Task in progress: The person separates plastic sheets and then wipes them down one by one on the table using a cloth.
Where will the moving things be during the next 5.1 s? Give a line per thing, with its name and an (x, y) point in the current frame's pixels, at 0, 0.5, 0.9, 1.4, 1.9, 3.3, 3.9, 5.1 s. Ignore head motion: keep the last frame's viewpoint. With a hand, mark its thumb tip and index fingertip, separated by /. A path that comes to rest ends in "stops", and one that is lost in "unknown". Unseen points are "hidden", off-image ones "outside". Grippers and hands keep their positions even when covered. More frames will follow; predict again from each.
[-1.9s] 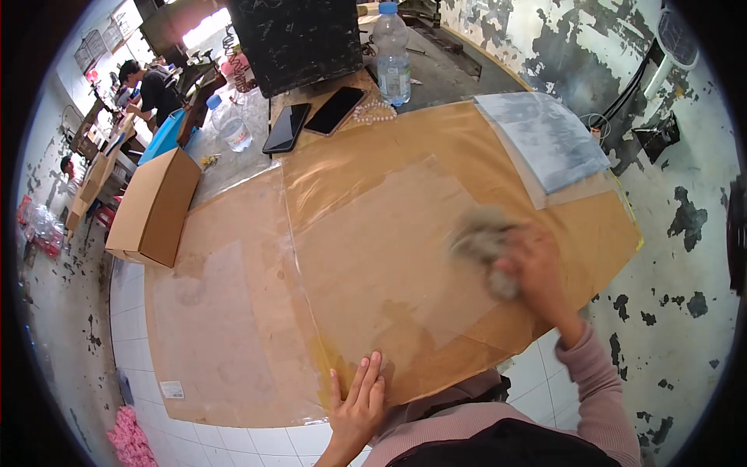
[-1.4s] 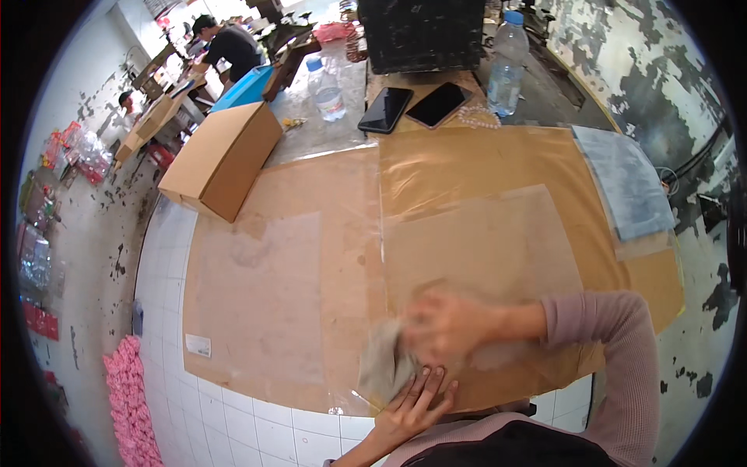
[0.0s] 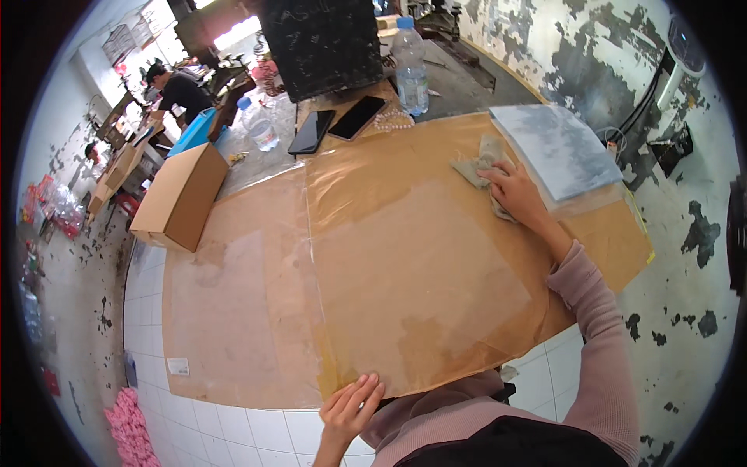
grey cloth: (488, 175) (578, 164) (527, 309) (385, 339) (424, 299) (419, 227) (507, 214) (514, 206)
clear plastic sheet: (414, 286) (406, 250) (417, 278) (412, 284) (412, 284) (412, 284) (422, 282) (240, 320)
left hand: (373, 387)/(376, 388) (254, 204)/(259, 195) (344, 291)/(332, 254) (389, 389)/(386, 386) (404, 398)/(405, 383) (397, 383)/(398, 385) (396, 392)/(382, 375) (172, 336)/(180, 340)
right hand: (492, 189)/(478, 178) (605, 156)/(591, 135) (553, 315)/(543, 289) (422, 351)/(411, 335) (451, 328)/(428, 311) (437, 259)/(417, 242) (526, 231)/(508, 214) (539, 223)/(519, 207)

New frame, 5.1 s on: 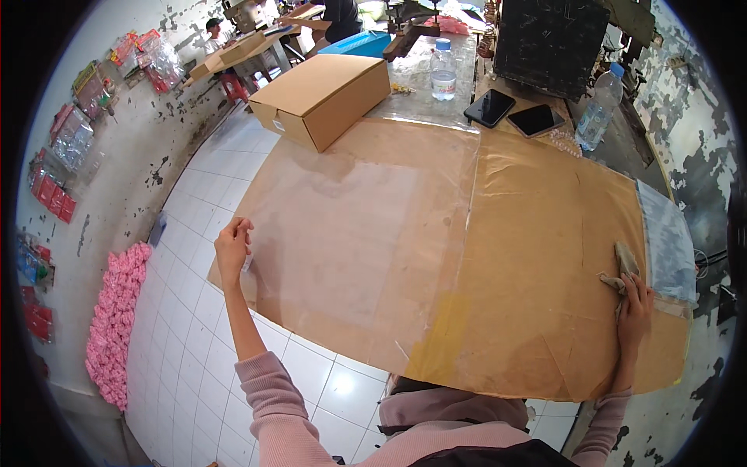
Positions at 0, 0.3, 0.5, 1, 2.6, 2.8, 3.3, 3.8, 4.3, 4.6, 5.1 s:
grey cloth: (622, 274) (624, 276) (622, 275) (626, 379) (641, 367) (644, 358) (469, 308) (440, 321) (532, 273) (581, 304) (621, 294)
clear plastic sheet: hidden hidden hidden hidden (592, 306) (561, 304) (541, 279) (541, 279) (541, 279) (541, 279) (574, 311)
left hand: (245, 220)/(252, 228) (246, 219)/(250, 221) (238, 215)/(230, 211) (593, 251)/(597, 221) (559, 332)/(555, 327) (489, 365)/(501, 354) (474, 375)/(483, 361) (466, 378)/(472, 369) (463, 368)/(464, 366) (465, 367)/(464, 370) (460, 281)/(451, 304)
right hand: (631, 300)/(627, 277) (631, 300)/(627, 278) (631, 301)/(627, 278) (648, 383)/(644, 376) (652, 366)/(651, 358) (649, 374)/(653, 357) (473, 314)/(447, 309) (475, 309)/(468, 287) (532, 293)/(522, 274) (580, 339)/(578, 322) (620, 321)/(625, 302)

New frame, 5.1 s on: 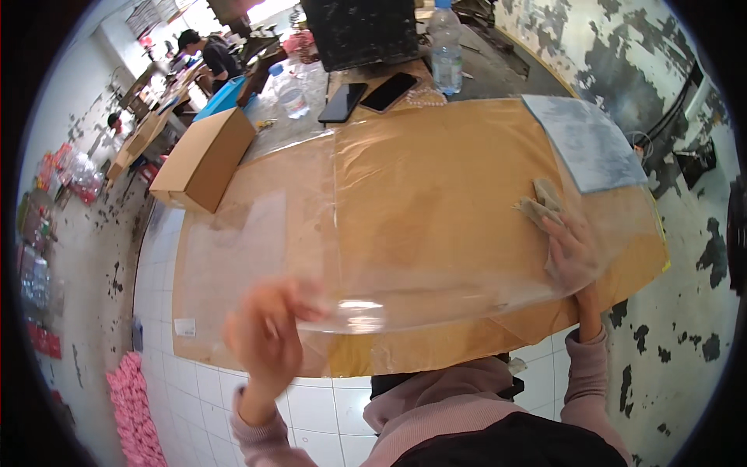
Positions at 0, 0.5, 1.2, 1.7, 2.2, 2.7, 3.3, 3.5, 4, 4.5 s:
grey cloth: (543, 212) (626, 236) (361, 173) (407, 236) (415, 318) (536, 190) (539, 186) (541, 187) (542, 192) (594, 202)
clear plastic sheet: (449, 263) (450, 235) (430, 233) (430, 233) (430, 233) (423, 269) (255, 280) (249, 277) (241, 283) hidden
left hand: (292, 286)/(300, 307) (361, 189)/(357, 168) (416, 355)/(420, 342) (410, 367)/(419, 348) (403, 355)/(413, 351) (351, 371)/(368, 356) (203, 327)/(204, 313) (197, 330)/(198, 317) (196, 339)/(194, 325) (287, 233)/(294, 191)
right hand: (557, 239)/(550, 218) (648, 230)/(647, 211) (353, 187)/(343, 181) (441, 247)/(429, 241) (440, 319)/(428, 309) (545, 213)/(539, 195) (549, 208)/(543, 192) (552, 207)/(545, 191) (551, 210)/(544, 195) (610, 204)/(615, 189)

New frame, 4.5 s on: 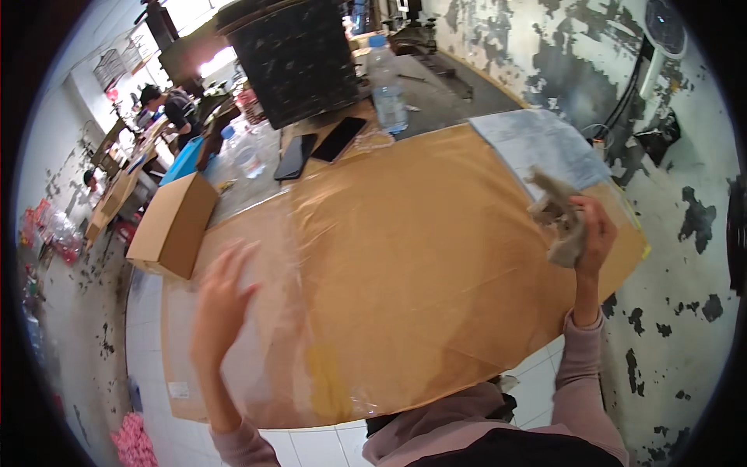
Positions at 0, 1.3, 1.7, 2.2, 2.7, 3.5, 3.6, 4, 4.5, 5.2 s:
grey cloth: (557, 218) (588, 262) (346, 355) (327, 204) (505, 232) (537, 254) (539, 252) (560, 250) (373, 300) (330, 382)
clear plastic sheet: hidden (491, 252) (406, 286) (406, 286) (406, 286) (396, 335) (402, 291) (405, 276) (406, 292) (406, 292)
left hand: (254, 298)/(254, 258) (469, 369)/(458, 320) (415, 418)/(394, 402) (402, 408)/(406, 395) (402, 417)/(399, 397) (316, 397)/(315, 397) (252, 284)/(257, 275) (307, 223)/(303, 206) (411, 410)/(409, 378) (416, 403)/(414, 385)
right hand: (574, 217)/(577, 200) (617, 245)/(596, 238) (386, 393)/(364, 389) (311, 220)/(311, 216) (500, 267)/(490, 248) (537, 262)/(534, 248) (538, 264)/(536, 250) (575, 240)/(570, 233) (430, 351)/(412, 334) (346, 375)/(338, 371)

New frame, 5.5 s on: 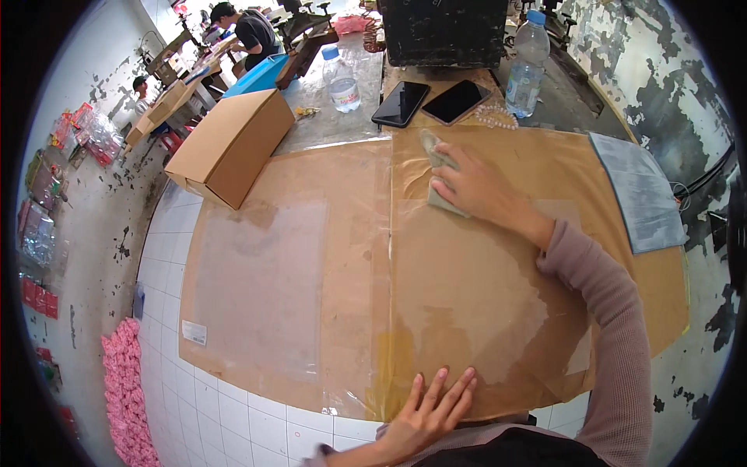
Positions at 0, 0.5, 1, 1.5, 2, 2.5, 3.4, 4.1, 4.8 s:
grey cloth: (441, 175) (481, 235) (518, 218) (593, 286) (513, 317) (483, 337) (608, 329) (616, 341) (517, 247)
clear plastic sheet: (490, 292) (490, 292) (490, 292) (490, 292) (490, 292) (490, 292) (488, 277) (517, 232) (480, 324)
left hand: (467, 410)/(466, 382) (446, 318)/(456, 269) (452, 315)/(463, 262) (450, 306)/(463, 258) (438, 286)/(461, 255) (439, 290)/(464, 258) (437, 290)/(456, 255) (488, 268)/(493, 257) (423, 406)/(428, 406)
right hand: (436, 191)/(439, 181) (504, 233)/(494, 219) (487, 256)/(489, 212) (574, 317)/(581, 288) (502, 367)/(499, 333) (504, 376)/(495, 349) (587, 368)/(598, 341) (607, 360)/(624, 340) (517, 273)/(511, 251)

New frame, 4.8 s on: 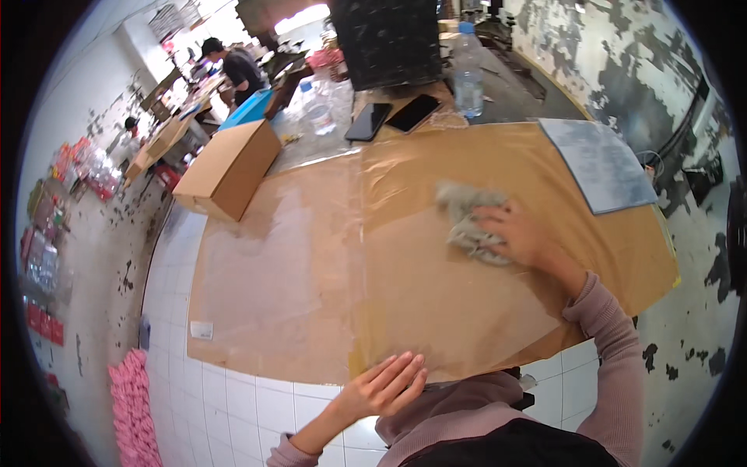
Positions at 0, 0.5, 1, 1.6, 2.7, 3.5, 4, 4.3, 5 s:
grey cloth: (476, 222) (490, 204) (483, 205) (483, 205) (483, 205) (483, 205) (487, 212) (550, 286) (590, 294)
clear plastic sheet: (455, 298) (267, 276) (263, 271) hidden hidden hidden hidden hidden hidden
stack of clear plastic sheets: (257, 280) (257, 280) (257, 280) (276, 291) (263, 188) (246, 295) (247, 285) stops
left hand: (409, 376)/(414, 375) (215, 308)/(223, 296) (222, 325)/(218, 307) (223, 293)/(215, 298) (214, 238)/(198, 228) (197, 289)/(201, 294) (246, 204)/(237, 185) (490, 217)/(485, 194) (594, 212)/(598, 211)
right hand: (484, 248)/(476, 229) (498, 227)/(499, 206) (457, 227)/(461, 193) (304, 228)/(317, 226) (340, 151)/(341, 141) (267, 273)/(273, 274) (476, 239)/(480, 210) (541, 316)/(547, 292) (579, 316)/(584, 297)

